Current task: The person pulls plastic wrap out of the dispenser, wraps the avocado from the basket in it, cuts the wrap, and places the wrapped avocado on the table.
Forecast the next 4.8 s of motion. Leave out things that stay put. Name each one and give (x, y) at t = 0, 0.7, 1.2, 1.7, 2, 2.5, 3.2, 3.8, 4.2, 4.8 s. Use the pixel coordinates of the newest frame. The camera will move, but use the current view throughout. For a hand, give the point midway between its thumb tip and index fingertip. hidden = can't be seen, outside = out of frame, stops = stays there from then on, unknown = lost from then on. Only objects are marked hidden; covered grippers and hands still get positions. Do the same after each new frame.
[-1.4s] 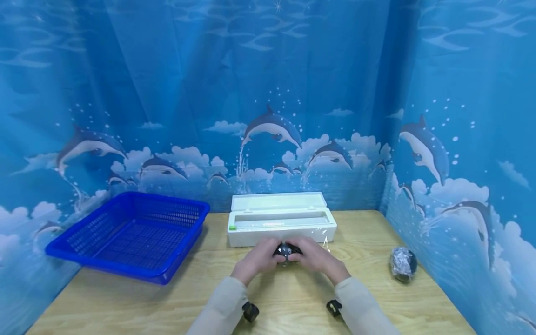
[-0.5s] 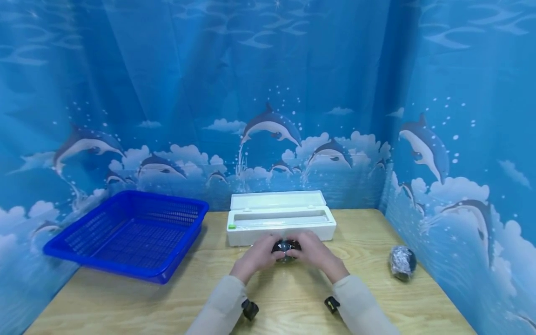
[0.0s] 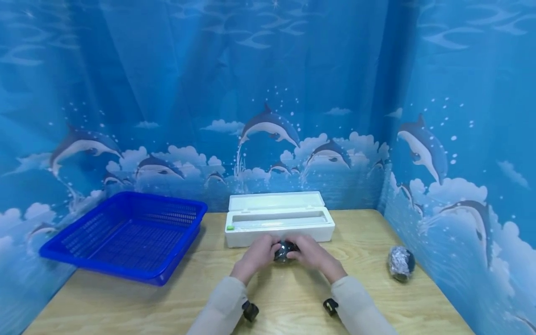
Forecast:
dark avocado: (284, 250) (283, 251) (283, 252) (283, 251) (283, 251) (284, 252) (286, 261) stops
clear plastic wrap sheet: (284, 245) (284, 246) (284, 246) (283, 246) (284, 246) (283, 247) (281, 253) stops
left hand: (281, 246) (281, 250) (281, 250) (282, 248) (282, 248) (281, 250) (283, 252) (282, 251) (260, 232) (240, 227)

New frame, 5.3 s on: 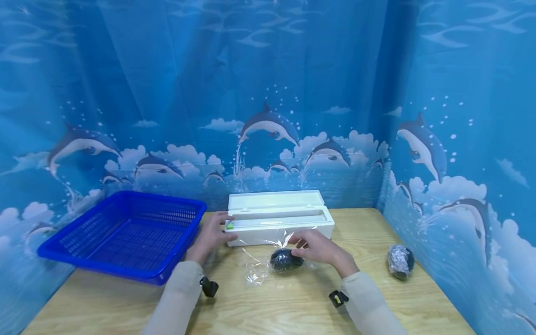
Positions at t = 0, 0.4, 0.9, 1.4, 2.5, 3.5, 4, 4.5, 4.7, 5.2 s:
right hand: (290, 250) (290, 250) (282, 243) (250, 231) (244, 236) (250, 232) (255, 231) (256, 232) stops

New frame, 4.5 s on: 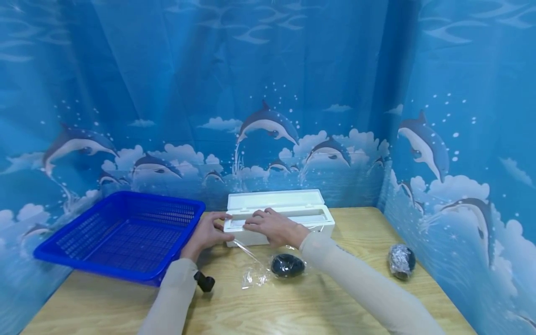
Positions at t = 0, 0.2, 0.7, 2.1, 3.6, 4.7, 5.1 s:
right hand: (255, 232) (255, 234) (257, 234) (278, 232) (317, 226) (333, 226) (316, 233)

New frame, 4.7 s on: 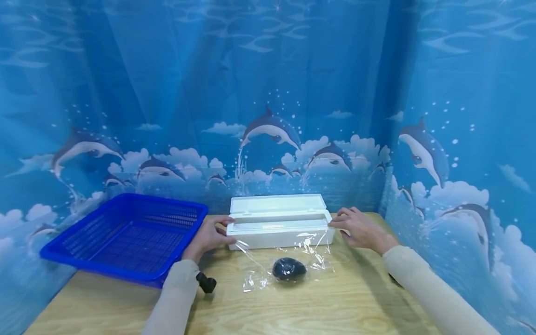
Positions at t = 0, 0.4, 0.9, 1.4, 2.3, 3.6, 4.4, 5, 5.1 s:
clear plastic wrap sheet: (284, 258) (284, 258) (279, 259) (278, 264) (278, 265) (284, 267) (284, 267) (285, 274) (285, 273)
left hand: (235, 230) (235, 231) (234, 231) (235, 225) (245, 225) (281, 275) (281, 275) stops
right hand: (334, 230) (318, 236) (287, 276) (284, 271) (282, 272) (282, 275) (285, 276) stops

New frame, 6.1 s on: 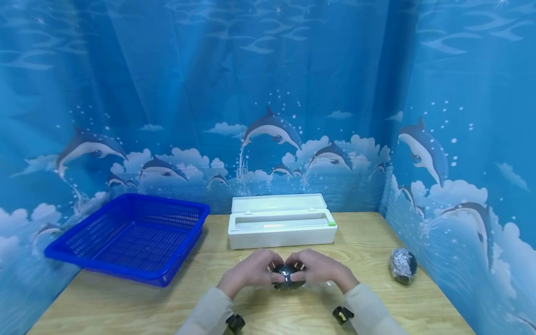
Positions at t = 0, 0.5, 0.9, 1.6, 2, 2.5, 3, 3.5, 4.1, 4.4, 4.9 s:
clear plastic wrap sheet: (287, 275) (287, 276) (286, 272) (284, 273) (285, 276) (284, 274) (284, 272) (283, 269) (289, 286) (280, 287) (280, 289)
left hand: (286, 275) (285, 273) (285, 271) (283, 277) (283, 270) (283, 265) (280, 262) (280, 264) stops
right hand: (286, 273) (289, 271) (287, 271) (284, 273) (284, 271) (282, 266) (282, 262) (282, 262) (280, 266) (280, 259) (277, 261)

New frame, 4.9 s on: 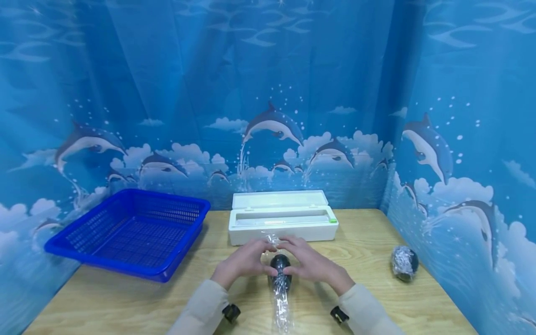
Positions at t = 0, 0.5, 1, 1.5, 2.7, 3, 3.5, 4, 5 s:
dark avocado: (280, 271) (280, 272) (281, 272) (282, 272) (284, 253) (283, 250) stops
clear plastic wrap sheet: (281, 286) (280, 288) (280, 291) (280, 291) (282, 273) (282, 271) (282, 260) (281, 257) (282, 248)
left hand: (277, 263) (276, 266) (276, 269) (276, 273) (282, 254) (281, 253) (279, 248) (280, 249) (276, 242)
right hand: (278, 258) (280, 263) (281, 268) (282, 273) (284, 253) stops

